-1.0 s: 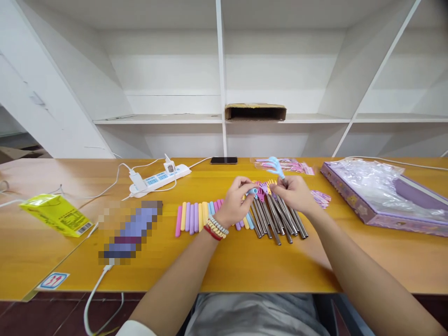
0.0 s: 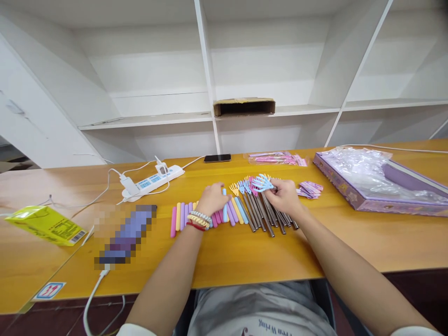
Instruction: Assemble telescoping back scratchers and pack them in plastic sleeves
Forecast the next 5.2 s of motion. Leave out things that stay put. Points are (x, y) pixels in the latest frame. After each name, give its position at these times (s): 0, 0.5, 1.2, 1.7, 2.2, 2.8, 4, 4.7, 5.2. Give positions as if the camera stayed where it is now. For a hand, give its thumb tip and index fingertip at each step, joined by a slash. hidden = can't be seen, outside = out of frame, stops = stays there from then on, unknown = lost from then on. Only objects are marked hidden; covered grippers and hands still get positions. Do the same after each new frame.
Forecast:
metal back scratcher with blue claw: (270, 190) (269, 192) (293, 171) (284, 181) (292, 185) (287, 179) (265, 179) (270, 190) (270, 197)
left hand: (231, 193)/(226, 186) (241, 198)/(237, 207) (247, 191)/(242, 191) (268, 209)/(263, 213) (265, 204)/(260, 207) (264, 200)/(259, 202) (271, 217)/(260, 219) (265, 212)/(258, 215) (264, 213)/(258, 215)
right hand: (267, 191)/(276, 196) (265, 191)/(275, 197) (288, 163)/(289, 173) (296, 165)/(281, 180) (324, 161)/(307, 169) (314, 160)/(293, 169) (259, 184)/(259, 183) (265, 188)/(272, 197) (267, 190)/(272, 194)

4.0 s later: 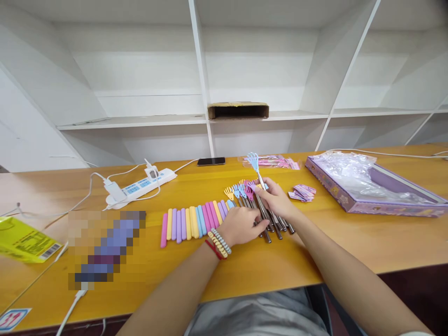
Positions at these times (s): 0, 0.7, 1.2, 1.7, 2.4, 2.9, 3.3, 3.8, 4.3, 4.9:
metal back scratcher with blue claw: (262, 183) (266, 194) (266, 201) hidden hidden hidden hidden hidden hidden hidden
pink telescoping back scratcher: (273, 163) (273, 163) (273, 163) (273, 163) (273, 163) (273, 163) (264, 162) (253, 190) (260, 205) (228, 178)
clear plastic sleeve with pink header: (275, 163) (275, 163) (275, 163) (275, 163) (275, 163) (275, 163) (266, 162) (260, 186) (259, 207) (226, 177)
left hand: (268, 222)/(257, 224) (262, 217)/(255, 221) (261, 218)/(255, 220) (261, 218)/(253, 222) (251, 211)/(250, 215) (232, 195)/(231, 200) (234, 195)/(233, 201) (213, 180)/(214, 186) (257, 218)/(254, 217) (243, 191)/(239, 191)
right hand: (256, 189)/(256, 188) (261, 192)/(267, 201) (263, 194)/(267, 198) (290, 185)/(292, 185) (282, 180)/(283, 180) unknown

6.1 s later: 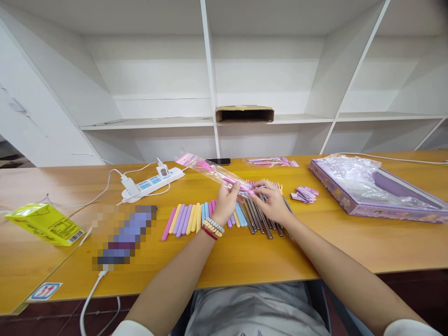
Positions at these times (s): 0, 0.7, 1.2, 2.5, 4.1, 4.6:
pink telescoping back scratcher: (225, 179) (235, 184) (240, 179) (266, 166) (254, 184) (261, 167)
clear plastic sleeve with pink header: (217, 174) (213, 176) (211, 176) (254, 210) (207, 183) (219, 175)
left hand: (241, 181)/(238, 183) (227, 176)/(230, 181) (207, 172)/(211, 172) (242, 184)/(242, 184) (200, 179)/(183, 176) (234, 182)/(236, 174)
right hand: (253, 196)/(251, 195) (255, 196)/(255, 194) (265, 187)/(263, 186) (259, 204)/(271, 197) (267, 188)/(276, 193) (261, 188)/(267, 202)

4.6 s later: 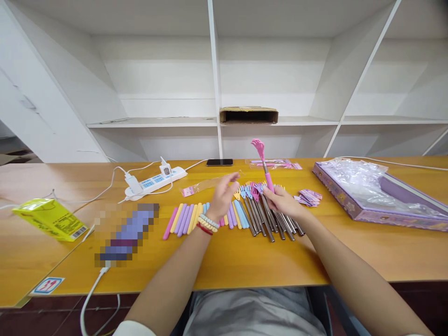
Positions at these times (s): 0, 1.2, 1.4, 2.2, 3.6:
pink telescoping back scratcher: (265, 169) (259, 178) (264, 177) (252, 175) (236, 178)
left hand: (237, 183)/(239, 175) (217, 184)/(221, 183) (196, 185)/(192, 186) (168, 177)/(160, 177) (160, 172)/(164, 178)
right hand: (264, 190)/(270, 205) (313, 165)/(314, 176) (354, 164)/(352, 174) (346, 166)/(347, 170) (307, 171)/(306, 173)

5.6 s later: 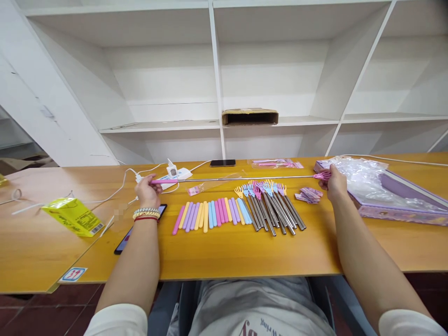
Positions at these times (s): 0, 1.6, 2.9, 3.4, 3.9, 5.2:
pink telescoping back scratcher: (239, 178) (241, 190) (241, 178) (243, 181) (246, 183) (271, 193)
left hand: (152, 178)/(155, 176) (224, 184)/(221, 196) (159, 176)/(156, 182) (157, 176)/(153, 184) (198, 179)/(194, 189) (255, 199)/(244, 204)
right hand: (331, 166)/(320, 171) (264, 185)/(263, 186) (328, 167)/(321, 170) (333, 166)/(325, 172) (290, 178)/(290, 178) (256, 185)/(263, 198)

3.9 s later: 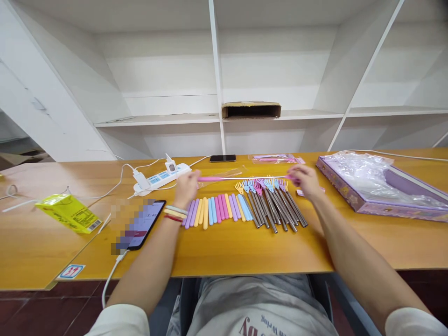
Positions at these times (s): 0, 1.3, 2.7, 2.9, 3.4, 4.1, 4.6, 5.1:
pink telescoping back scratcher: (246, 178) (271, 188) (280, 200) (277, 185) (281, 186) (284, 186) (270, 178) (281, 185)
left hand: (196, 174)/(192, 185) (255, 195)/(244, 200) (261, 230)/(249, 226) (267, 203)/(263, 204) (265, 203)/(264, 198) (279, 218)/(262, 216) (267, 196)/(263, 195) (272, 204)/(264, 196)
right hand: (291, 173)/(291, 174) (257, 181)/(263, 195) (257, 199)/(262, 216) (259, 182)/(261, 199) (264, 178)/(275, 181) (267, 184)/(283, 184) (262, 183)/(266, 179) (264, 181)/(278, 185)

